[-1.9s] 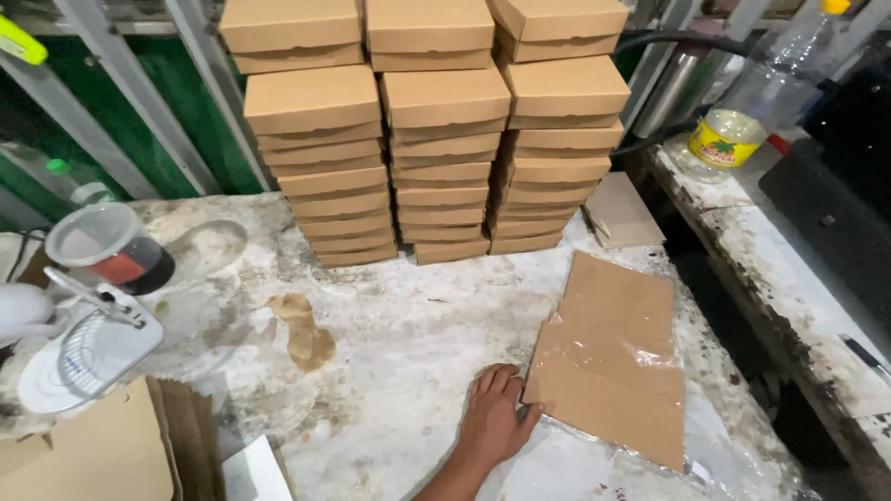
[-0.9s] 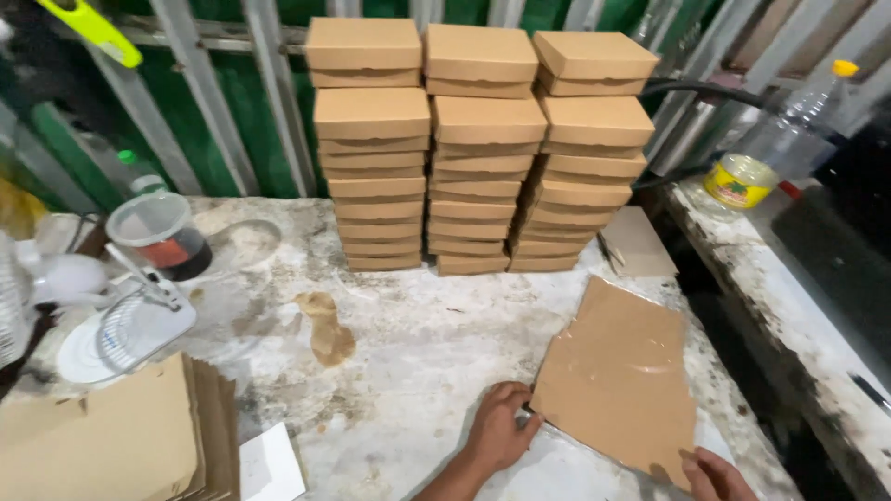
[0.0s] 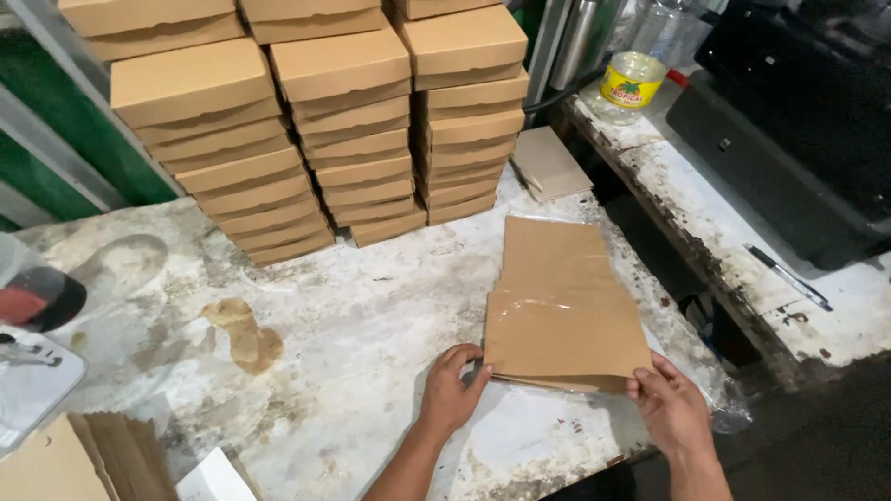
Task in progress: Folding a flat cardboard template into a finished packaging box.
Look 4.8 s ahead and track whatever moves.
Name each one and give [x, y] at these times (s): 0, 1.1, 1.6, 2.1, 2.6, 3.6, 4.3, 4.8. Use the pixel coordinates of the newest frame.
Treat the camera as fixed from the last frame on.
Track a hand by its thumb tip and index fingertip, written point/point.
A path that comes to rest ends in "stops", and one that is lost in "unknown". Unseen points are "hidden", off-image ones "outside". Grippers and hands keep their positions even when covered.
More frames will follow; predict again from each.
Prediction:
brown cardboard box template: [560, 306] [561, 315] [558, 334] [555, 353] [455, 390] [410, 387] [387, 403] [407, 383]
left hand: [490, 367]/[482, 355] [487, 391]/[493, 374] [505, 382]/[505, 359] [435, 336]/[461, 326] [413, 409]/[396, 376] [437, 492]/[420, 467] [342, 491]/[274, 485] [354, 482]/[325, 450]
right hand: [638, 372]/[643, 355] [581, 388]/[573, 383] unknown

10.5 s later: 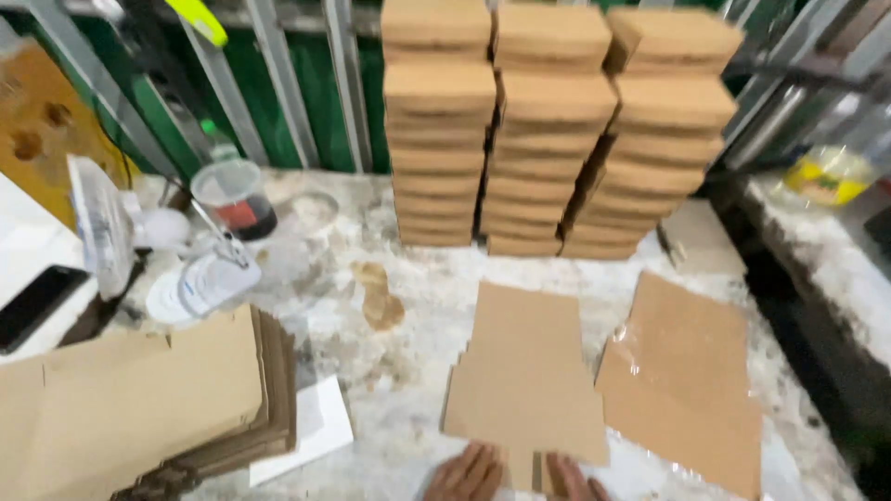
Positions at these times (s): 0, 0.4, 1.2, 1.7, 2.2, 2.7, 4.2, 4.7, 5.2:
left hand: [486, 497]/[498, 467] outside/[493, 443] [459, 455]/[456, 447] [465, 467]/[473, 444] [470, 429]/[465, 441] [465, 420]/[476, 406] [535, 492]/[541, 473] [536, 474]/[527, 470] [542, 482]/[528, 472]
right hand: outside/[567, 455] outside/[537, 440] outside/[570, 462] outside/[593, 482] [555, 479]/[555, 454] [556, 428]/[562, 434] [584, 495]/[587, 466] [605, 483]/[583, 456] [592, 487]/[588, 464]

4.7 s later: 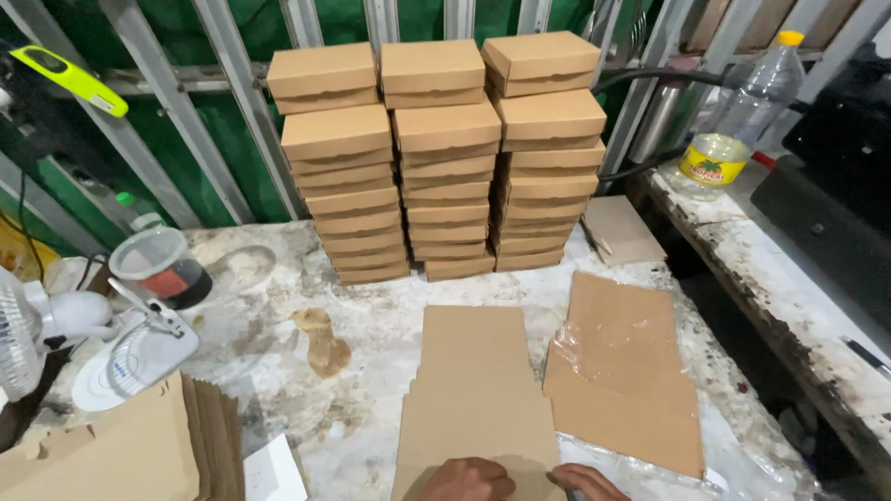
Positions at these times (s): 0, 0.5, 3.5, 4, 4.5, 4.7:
left hand: outside outside [426, 379]/[430, 384] [427, 382]/[432, 387] outside outside

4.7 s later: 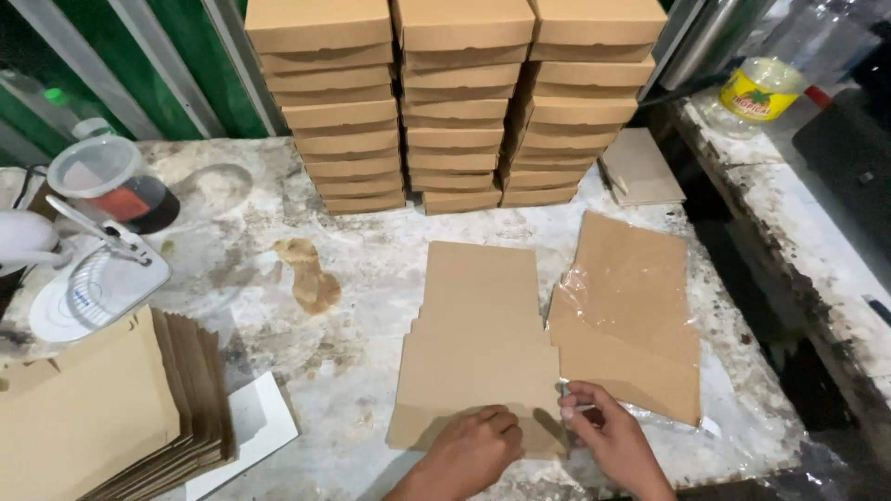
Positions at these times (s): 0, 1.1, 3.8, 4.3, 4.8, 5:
brown cardboard box template: [479, 351] [479, 356] hidden hidden [531, 295] [543, 299]

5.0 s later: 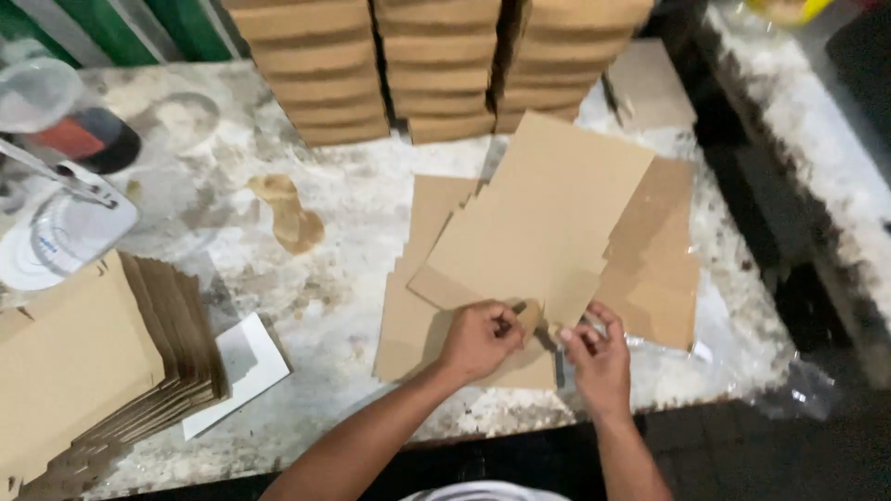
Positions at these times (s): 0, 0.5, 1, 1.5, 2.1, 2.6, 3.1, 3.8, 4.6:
brown cardboard box template: [536, 230] [564, 223] [561, 224] [555, 222] [582, 221] [582, 233] [577, 231] [575, 250] [580, 215]
left hand: [521, 329]/[519, 340] [523, 332]/[522, 318] [532, 350]/[535, 320] [544, 353]/[546, 323] [531, 338]/[544, 324] [532, 339]/[541, 337] [540, 338]/[552, 332] [496, 297]/[463, 320] [506, 313]/[477, 332]
right hand: [564, 331]/[588, 307] [553, 348]/[584, 317] [551, 348]/[575, 329] [540, 350]/[551, 344] [536, 344]/[546, 343] [527, 350]/[549, 345] [538, 351]/[562, 347] [616, 318]/[624, 278] [550, 322]/[557, 329]

